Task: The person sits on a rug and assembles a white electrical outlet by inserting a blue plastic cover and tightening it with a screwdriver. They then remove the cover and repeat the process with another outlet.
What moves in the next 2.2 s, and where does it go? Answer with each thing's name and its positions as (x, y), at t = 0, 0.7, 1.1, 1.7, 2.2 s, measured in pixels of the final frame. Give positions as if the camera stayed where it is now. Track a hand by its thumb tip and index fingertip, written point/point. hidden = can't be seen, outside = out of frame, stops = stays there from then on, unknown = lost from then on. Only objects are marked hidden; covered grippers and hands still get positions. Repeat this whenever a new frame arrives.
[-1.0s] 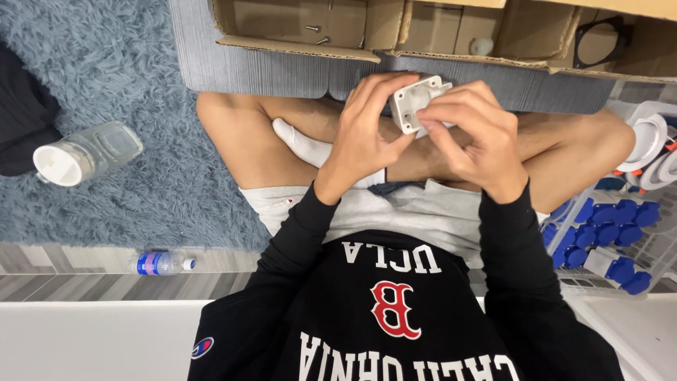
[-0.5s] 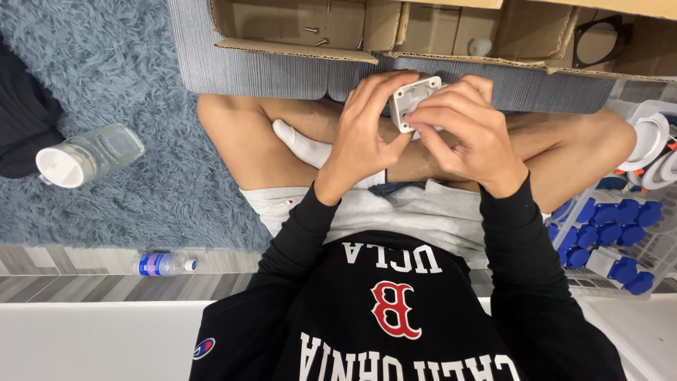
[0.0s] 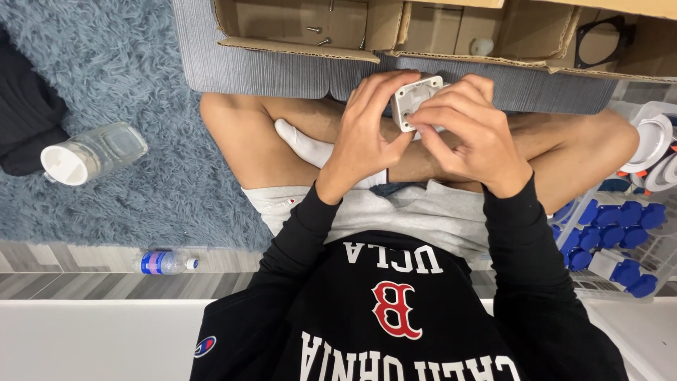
left hand: (415, 124)/(419, 73) (416, 122)/(418, 73) (431, 120)/(419, 74) (439, 121)/(427, 70) (437, 122)/(426, 74)
right hand: (418, 118)/(413, 123) (425, 116)/(422, 118) (458, 91)/(456, 84) (445, 81)/(440, 75) (442, 83)/(436, 77)

